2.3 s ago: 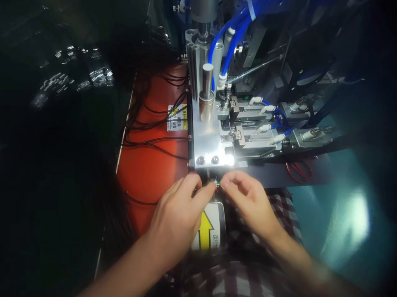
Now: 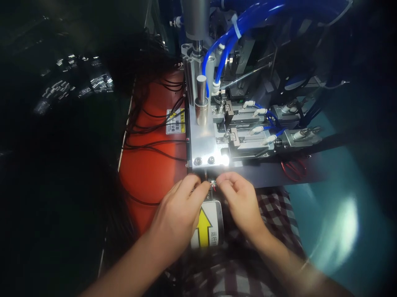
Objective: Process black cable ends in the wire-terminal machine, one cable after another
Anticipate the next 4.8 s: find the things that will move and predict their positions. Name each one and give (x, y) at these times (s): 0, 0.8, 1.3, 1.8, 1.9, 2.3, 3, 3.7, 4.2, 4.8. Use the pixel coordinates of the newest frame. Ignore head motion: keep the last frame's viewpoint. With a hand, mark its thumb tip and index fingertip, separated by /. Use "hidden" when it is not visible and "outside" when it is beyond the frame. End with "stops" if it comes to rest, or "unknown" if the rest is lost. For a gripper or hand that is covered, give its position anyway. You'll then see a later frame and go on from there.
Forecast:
black cable with stripped end: (142, 203) (142, 203) (141, 204) (139, 202) (139, 201) (139, 200) (139, 200) (138, 197) (136, 196) (175, 191)
left hand: (194, 195)/(209, 186) (195, 193)/(210, 187) (195, 196)/(209, 187) (187, 196)/(203, 187) (188, 194)/(203, 187) (190, 194)/(203, 187) (190, 194)/(205, 187) (192, 191)/(202, 187) (190, 193)/(202, 188) (157, 194)/(170, 195)
right hand: (218, 179)/(218, 184) (222, 189)/(220, 194) (222, 178)/(223, 193) (216, 178)/(219, 188) (217, 177)/(220, 188) (217, 178)/(221, 189) (218, 177)/(222, 192) (217, 179)/(221, 191) (220, 176)/(224, 194) (218, 179)/(223, 195)

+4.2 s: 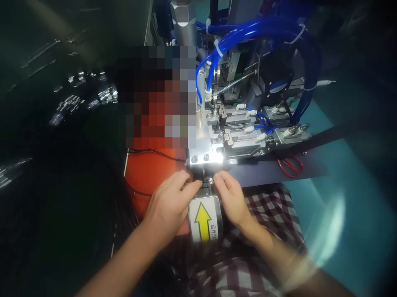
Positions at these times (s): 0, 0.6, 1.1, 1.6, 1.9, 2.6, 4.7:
black cable with stripped end: (142, 193) (177, 188) (173, 185) (174, 180) (173, 180) (170, 166) (160, 159)
left hand: (190, 189)/(201, 185) (160, 190)/(172, 192) (142, 208)/(160, 185) (149, 207)/(164, 189) (148, 208)/(165, 189) (146, 185)/(160, 168) (136, 262)/(134, 263)
right hand: (217, 174)/(222, 190) (216, 176)/(221, 191) (216, 177)/(221, 191) (239, 183)/(230, 192) (258, 226)/(257, 227) (242, 225)/(250, 234) (246, 267)/(260, 283)

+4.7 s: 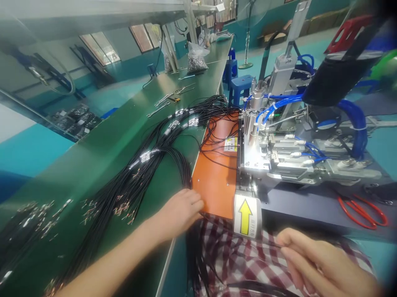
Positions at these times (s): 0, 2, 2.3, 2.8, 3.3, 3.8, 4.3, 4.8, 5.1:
black cable with stripped end: (222, 224) (221, 222) (258, 198) (257, 195) (255, 190) (253, 193) (254, 196) stops
left hand: (201, 213)/(198, 215) (197, 149)/(192, 152) (258, 211)/(262, 216) (253, 201)/(260, 201) (258, 193)/(259, 193) (255, 195)/(258, 195) (255, 192)/(252, 201) (256, 196)/(252, 203) (257, 196)/(252, 204)
right hand: (280, 246)/(292, 268) (262, 228)/(264, 245) (269, 212)/(266, 204) (269, 199)/(269, 207) (267, 190)/(265, 195) (264, 196)/(264, 198) (255, 201)/(257, 209) (261, 192)/(260, 199) (261, 196)/(262, 204)

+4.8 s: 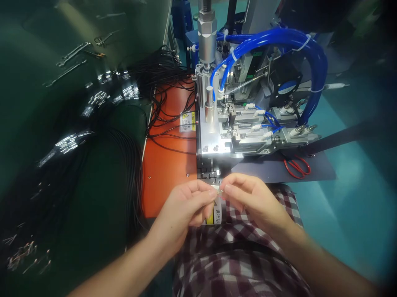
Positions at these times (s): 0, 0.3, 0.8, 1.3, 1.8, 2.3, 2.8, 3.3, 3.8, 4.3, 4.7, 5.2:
black cable with stripped end: (218, 190) (218, 191) (219, 193) (219, 194) (226, 210) (218, 194) stops
left hand: (217, 191)/(213, 202) (218, 192)/(213, 203) (219, 193)/(213, 203) (220, 196)/(216, 202) (228, 210)/(221, 216) (217, 193)/(214, 201) (218, 193)/(217, 198) (218, 195)/(216, 199) (218, 196)/(215, 199) (220, 195)/(216, 199) (218, 194)/(217, 199) (220, 194)/(213, 204)
right hand: (222, 186)/(222, 193) (222, 192)/(225, 200) (220, 196)/(224, 198) (219, 196)/(225, 202) (223, 203)/(229, 208) (221, 194)/(223, 196) (219, 196)/(226, 200) (221, 196)/(227, 202) (219, 195)/(223, 199) (220, 196)/(224, 199) (219, 194)/(225, 201) (220, 191)/(223, 198)

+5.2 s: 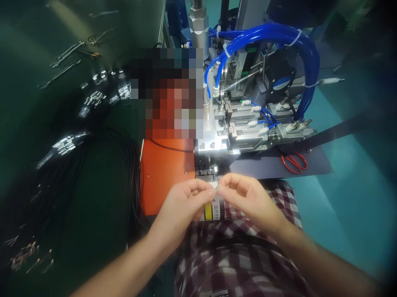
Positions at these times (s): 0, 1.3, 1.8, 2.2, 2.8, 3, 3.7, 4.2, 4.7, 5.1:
black cable with stripped end: (216, 189) (215, 182) (215, 182) (217, 181) (215, 167) stops
left hand: (217, 190)/(211, 200) (218, 185)/(214, 193) (217, 182)/(214, 191) (218, 184)/(214, 190) (202, 175)/(214, 172) stops
right hand: (217, 187)/(220, 194) (218, 181)/(219, 185) (219, 178)/(218, 186) (220, 180)/(223, 188) (218, 164)/(222, 173) (218, 164)/(220, 172) (222, 163)/(223, 171) (219, 165)/(221, 170) stops

